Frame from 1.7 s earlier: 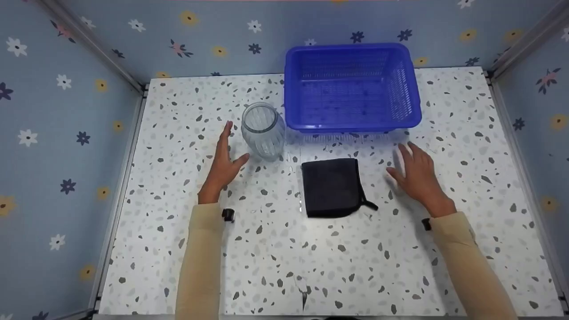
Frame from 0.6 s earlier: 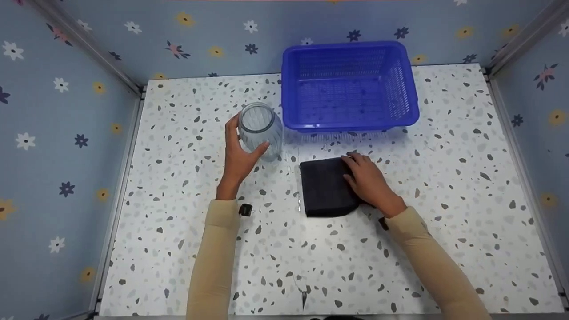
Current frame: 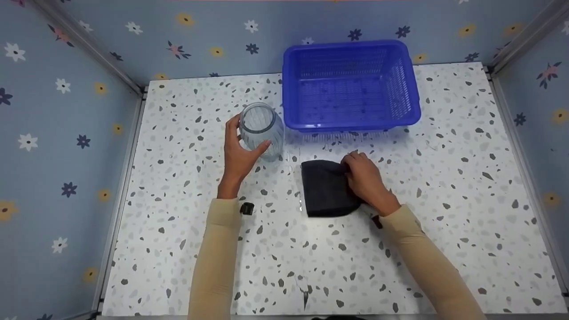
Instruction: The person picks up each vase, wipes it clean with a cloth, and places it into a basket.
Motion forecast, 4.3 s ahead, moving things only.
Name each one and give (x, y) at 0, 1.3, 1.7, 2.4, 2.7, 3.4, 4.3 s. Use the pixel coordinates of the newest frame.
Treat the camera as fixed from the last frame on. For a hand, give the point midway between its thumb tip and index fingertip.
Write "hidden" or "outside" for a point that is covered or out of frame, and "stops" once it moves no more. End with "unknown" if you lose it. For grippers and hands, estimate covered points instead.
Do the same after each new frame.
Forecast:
clear ribbed glass vase: (262, 132) (288, 148) (296, 150) (302, 156) stops
dark grey cloth: (330, 188) (320, 168) (323, 166) (327, 161) stops
left hand: (252, 123) (277, 141) (288, 147) (294, 152) stops
right hand: (339, 164) (331, 142) (327, 134) (329, 137) (323, 143) (322, 147) (323, 149)

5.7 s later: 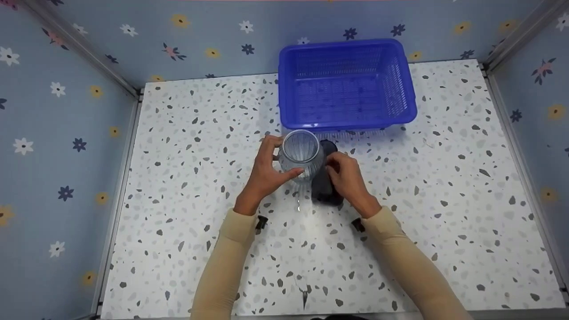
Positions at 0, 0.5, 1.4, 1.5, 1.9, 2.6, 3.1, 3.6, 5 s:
dark grey cloth: (326, 176) (327, 179) (327, 172) (327, 170) (328, 164) (325, 164) (326, 170) (328, 180) (327, 167)
right hand: (319, 160) (318, 162) (321, 157) (322, 154) (321, 149) (319, 147) (322, 153) (318, 160) (322, 149)

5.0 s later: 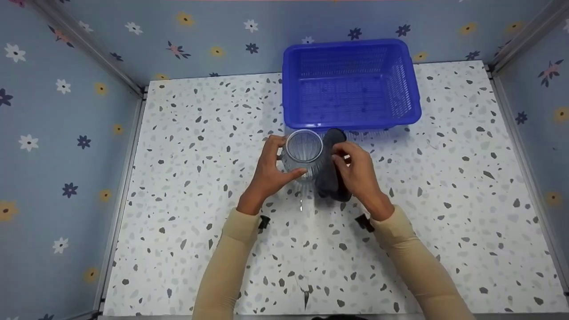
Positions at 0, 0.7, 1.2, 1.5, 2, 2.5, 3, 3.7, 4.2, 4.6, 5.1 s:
dark grey cloth: (331, 167) (329, 165) (329, 173) (330, 181) (333, 185) (330, 178) (330, 170) (329, 167) (329, 170) (329, 178) (331, 186)
right hand: (325, 149) (323, 148) (325, 156) (321, 160) (320, 165) (323, 158) (325, 151) (322, 149) (324, 152) (323, 159) (319, 166)

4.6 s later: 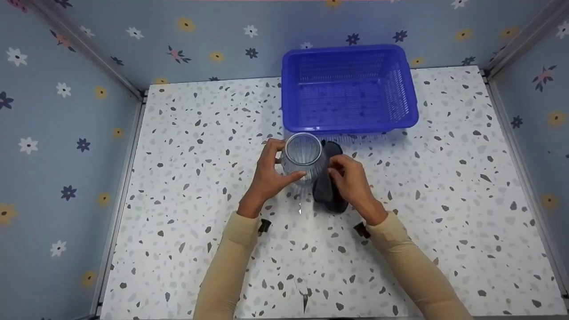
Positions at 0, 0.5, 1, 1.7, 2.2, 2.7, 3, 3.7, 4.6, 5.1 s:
right hand: (322, 162) (318, 169) (321, 164) (320, 151) (321, 152) (324, 159) (320, 164) (319, 166) (323, 153) (324, 155)

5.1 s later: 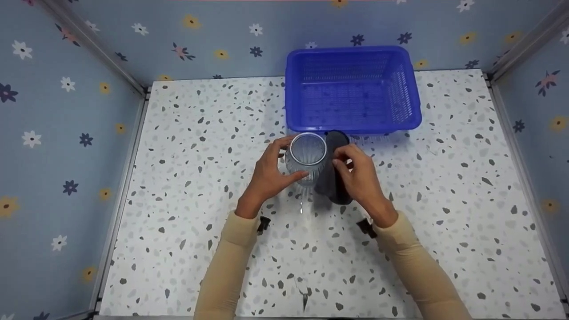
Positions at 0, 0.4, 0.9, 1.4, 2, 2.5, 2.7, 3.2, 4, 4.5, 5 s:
dark grey cloth: (333, 171) (331, 172) (332, 171) (331, 170) (331, 175) (331, 188) (331, 190) (331, 188) (329, 190) (330, 189) (334, 173)
right hand: (327, 155) (326, 155) (327, 155) (325, 153) (328, 159) (324, 169) (322, 172) (323, 169) (322, 171) (326, 170) (333, 159)

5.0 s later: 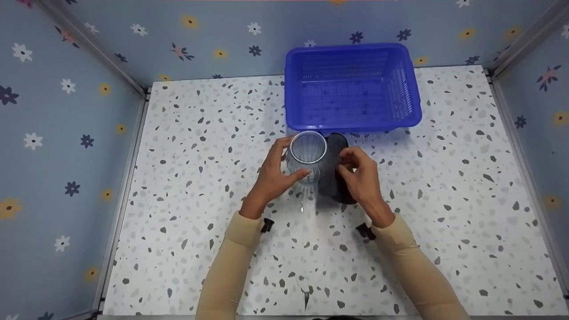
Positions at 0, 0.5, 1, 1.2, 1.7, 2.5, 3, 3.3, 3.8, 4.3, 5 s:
dark grey cloth: (334, 172) (330, 168) (332, 170) (332, 173) (331, 185) (332, 181) (333, 173) (332, 172) (334, 175) (331, 184) (331, 183)
right hand: (333, 157) (325, 150) (326, 151) (328, 153) (325, 164) (327, 162) (327, 153) (327, 155) (328, 156) (325, 166) (327, 164)

